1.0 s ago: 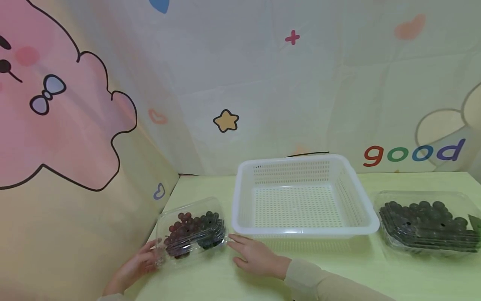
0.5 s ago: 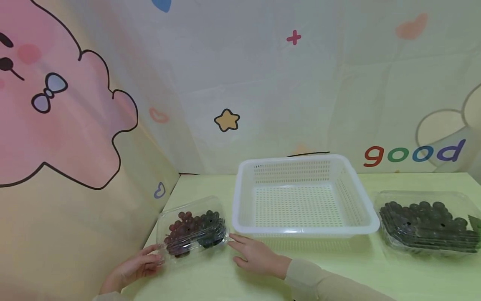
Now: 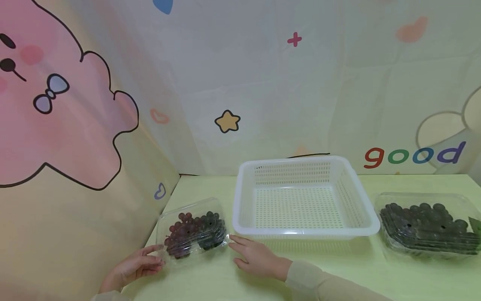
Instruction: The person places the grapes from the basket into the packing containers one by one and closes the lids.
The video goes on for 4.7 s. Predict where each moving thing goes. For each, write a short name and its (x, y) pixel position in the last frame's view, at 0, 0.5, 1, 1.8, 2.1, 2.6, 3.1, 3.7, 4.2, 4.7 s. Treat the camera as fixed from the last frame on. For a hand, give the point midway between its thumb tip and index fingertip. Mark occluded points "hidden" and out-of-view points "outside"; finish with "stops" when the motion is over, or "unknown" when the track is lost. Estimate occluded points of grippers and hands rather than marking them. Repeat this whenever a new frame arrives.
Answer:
left hand: (170, 246) (168, 243) (168, 239) stops
right hand: (235, 245) (235, 245) (235, 241) (229, 236) (227, 235) stops

